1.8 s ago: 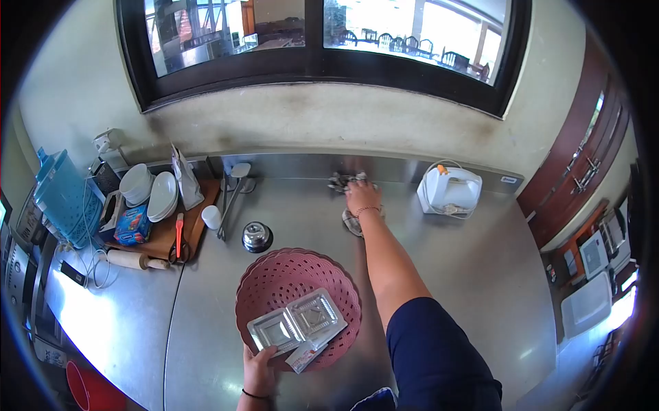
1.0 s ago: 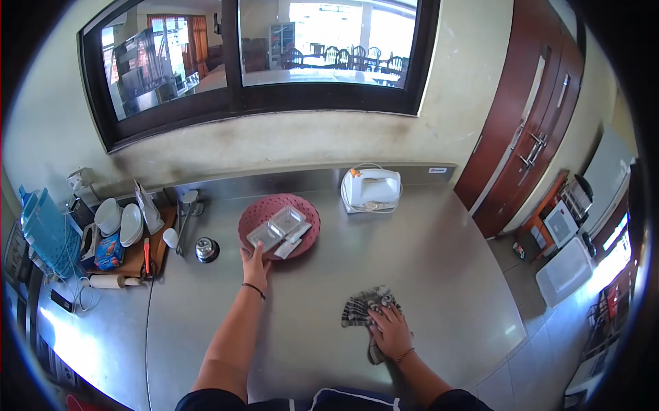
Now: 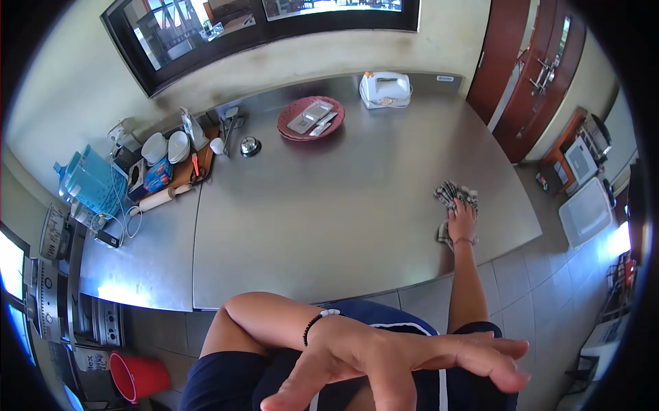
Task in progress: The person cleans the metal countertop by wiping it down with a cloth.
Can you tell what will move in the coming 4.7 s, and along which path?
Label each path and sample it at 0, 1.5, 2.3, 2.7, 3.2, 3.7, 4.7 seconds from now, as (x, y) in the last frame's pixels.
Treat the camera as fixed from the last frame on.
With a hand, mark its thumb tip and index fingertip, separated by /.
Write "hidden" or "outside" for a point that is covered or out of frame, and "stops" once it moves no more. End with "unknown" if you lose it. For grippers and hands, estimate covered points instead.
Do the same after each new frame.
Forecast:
checkered cloth: (455, 208) (484, 212) (459, 131) (424, 149) (484, 184) (304, 279) (220, 237)
left hand: (283, 386)/outside (243, 267)/(248, 268) (315, 255)/(304, 244) (317, 251)/(305, 242) (319, 254)/(307, 243) (288, 336)/(278, 323) (188, 317)/(177, 306)
right hand: (450, 211)/(455, 198) (482, 212)/(484, 206) (456, 129)/(457, 129) (420, 156)/(417, 149) (481, 188)/(484, 178) (307, 290)/(295, 282) (211, 224)/(209, 217)

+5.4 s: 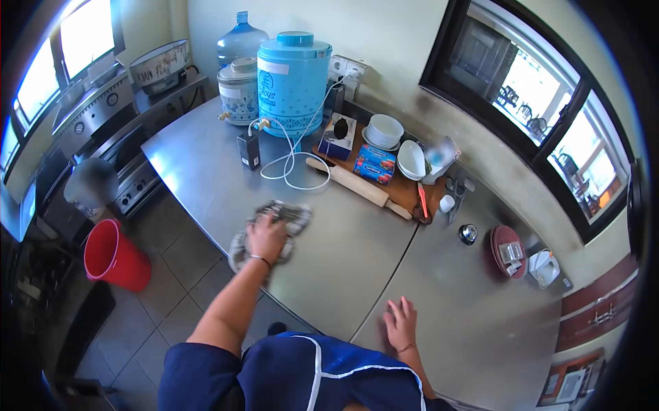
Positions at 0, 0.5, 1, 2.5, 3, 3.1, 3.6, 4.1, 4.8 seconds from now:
checkered cloth: (270, 231) (253, 212) (326, 206) (461, 357) (473, 327) (500, 340) (542, 341) (550, 327) (515, 346)
left hand: (284, 235)/(283, 222) (270, 232)/(271, 217) (343, 218)/(348, 210) (427, 324)/(434, 307) (432, 320)/(439, 304) (442, 328)/(447, 312) (468, 351)/(467, 338) stops
right hand: (383, 317)/(389, 302) (377, 319)/(390, 304) (378, 317)/(392, 304) (452, 350)/(470, 335) (468, 330)/(476, 320) (498, 339)/(504, 333) (540, 333)/(544, 332) (551, 323)/(554, 322) (509, 350)/(514, 343)

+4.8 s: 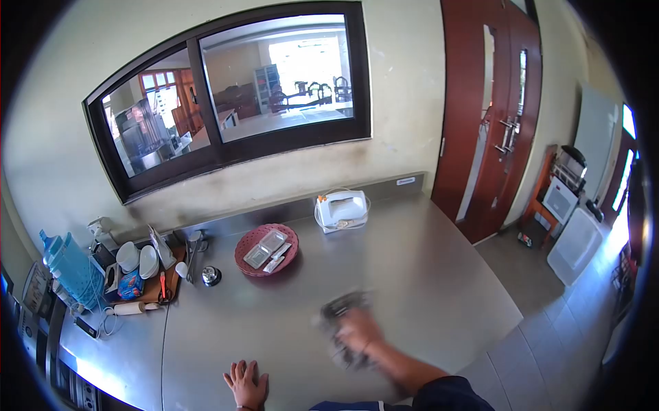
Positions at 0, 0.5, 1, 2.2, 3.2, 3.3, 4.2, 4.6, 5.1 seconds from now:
checkered cloth: (346, 325) (444, 346) (307, 381) (367, 272) (289, 359) (305, 344) (310, 337) (370, 293) (490, 319)
right hand: (340, 336)/(342, 324) (434, 344)/(443, 335) (311, 397)/(308, 383) (358, 272)/(363, 262) (292, 373)/(281, 359) (305, 356)/(299, 343) (307, 348)/(304, 334) (362, 294)/(366, 282) (486, 317)/(499, 308)

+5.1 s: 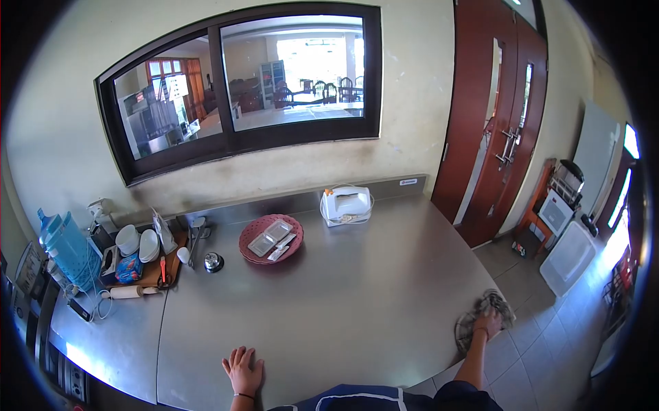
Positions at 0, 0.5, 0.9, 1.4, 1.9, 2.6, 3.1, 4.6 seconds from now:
checkered cloth: (484, 317) (288, 347) (373, 277) (478, 292) (319, 304) (432, 287) (471, 315) (391, 329)
right hand: (480, 315)/(493, 308) (291, 360)/(283, 345) (365, 276)/(370, 266) (475, 289)/(486, 284) (313, 315)/(313, 300) (425, 283)/(432, 273) (466, 311)/(476, 302) (379, 333)/(386, 317)

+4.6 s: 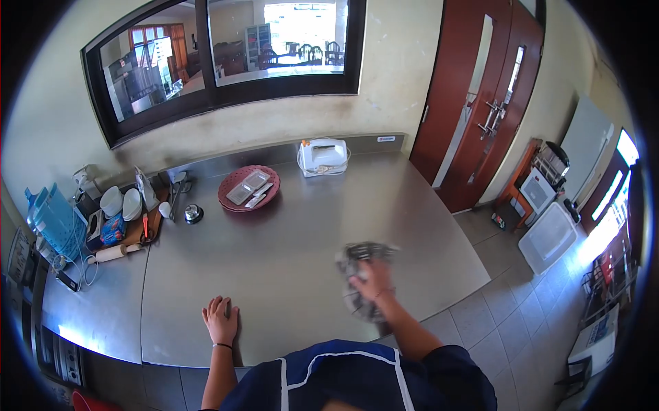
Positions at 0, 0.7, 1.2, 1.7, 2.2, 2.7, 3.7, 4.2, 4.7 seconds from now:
checkered cloth: (364, 275) (328, 234) (462, 275) (387, 275) (290, 281) (284, 283) (317, 265) (315, 283) (178, 294)
right hand: (351, 279)/(359, 263) (320, 233)/(325, 222) (457, 270)/(469, 264) (375, 277)/(382, 262) (291, 293)/(285, 278) (281, 297)/(277, 282) (317, 273)/(314, 256) (311, 277)/(318, 263) (303, 333)/(308, 313)

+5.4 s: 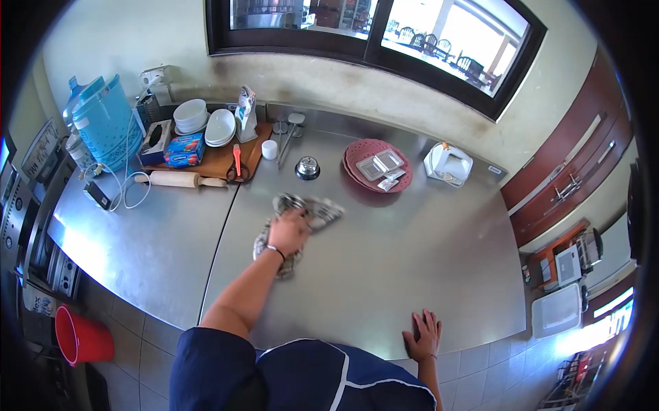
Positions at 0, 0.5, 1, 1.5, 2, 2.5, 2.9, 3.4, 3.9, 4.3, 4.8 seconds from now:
checkered cloth: (295, 226) (337, 260) (333, 253) (280, 228) (365, 316) (419, 339) (416, 342) (500, 335) (498, 336) (421, 348) (376, 352)
left hand: (308, 233)/(310, 219) (341, 275)/(353, 266) (340, 262)/(337, 259) (285, 231)/(283, 220) (359, 321)/(364, 316) (422, 335)/(425, 319) (411, 335)/(405, 330) (398, 358)/(417, 335) (397, 356)/(416, 335) (402, 353)/(416, 337) (320, 327)/(324, 312)

